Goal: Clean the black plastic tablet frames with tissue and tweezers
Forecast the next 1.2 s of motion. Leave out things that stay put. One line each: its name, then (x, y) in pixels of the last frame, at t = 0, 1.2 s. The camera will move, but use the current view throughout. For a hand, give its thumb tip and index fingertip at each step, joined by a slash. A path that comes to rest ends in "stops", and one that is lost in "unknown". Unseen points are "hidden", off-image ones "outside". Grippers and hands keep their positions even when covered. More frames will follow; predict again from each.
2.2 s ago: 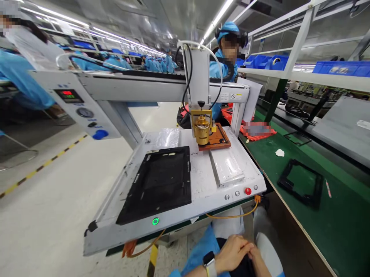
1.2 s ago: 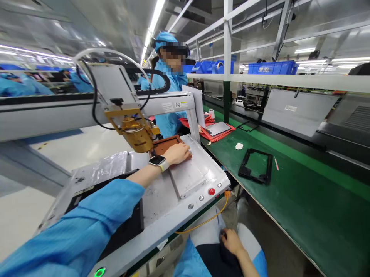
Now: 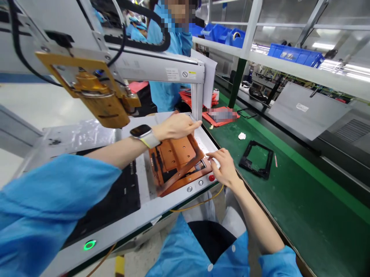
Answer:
black plastic tablet frame: (179, 163) (200, 175)
right hand: (210, 160)/(203, 157) (219, 210)/(215, 209)

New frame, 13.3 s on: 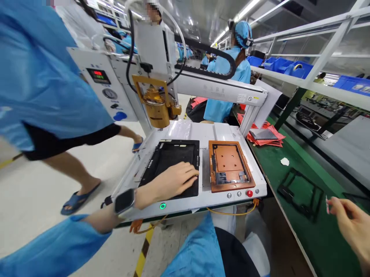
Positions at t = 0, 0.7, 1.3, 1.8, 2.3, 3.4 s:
black hinged fixture lid: (172, 165) (172, 165) (172, 165) (119, 158) (110, 153) (119, 154)
left hand: (195, 177)/(198, 178) (203, 167)/(200, 166) (205, 165)/(201, 162) (163, 126)/(155, 136) (145, 127)/(145, 112) (170, 135)/(172, 122)
right hand: (329, 201)/(330, 204) (262, 227)/(259, 236) (217, 188)/(218, 199) (169, 193)/(173, 192) (179, 208)/(175, 203) (180, 208)/(174, 205)

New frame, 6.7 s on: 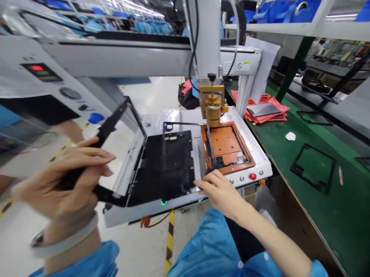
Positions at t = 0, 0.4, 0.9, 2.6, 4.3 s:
black hinged fixture lid: hidden (115, 150) (136, 145) hidden (206, 156)
black plastic tablet frame: (186, 158) (165, 166) (170, 165) (170, 165) hidden
right hand: (202, 189)/(196, 185) (172, 193)/(171, 190) (257, 198)/(251, 191) (291, 242)/(297, 250) unknown

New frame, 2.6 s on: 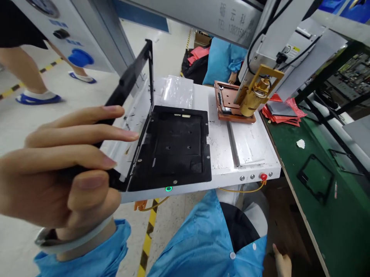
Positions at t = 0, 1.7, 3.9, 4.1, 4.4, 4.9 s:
orange hinged fixture lid: (234, 102) (234, 102) (234, 102) (234, 102) (217, 117) (217, 121)

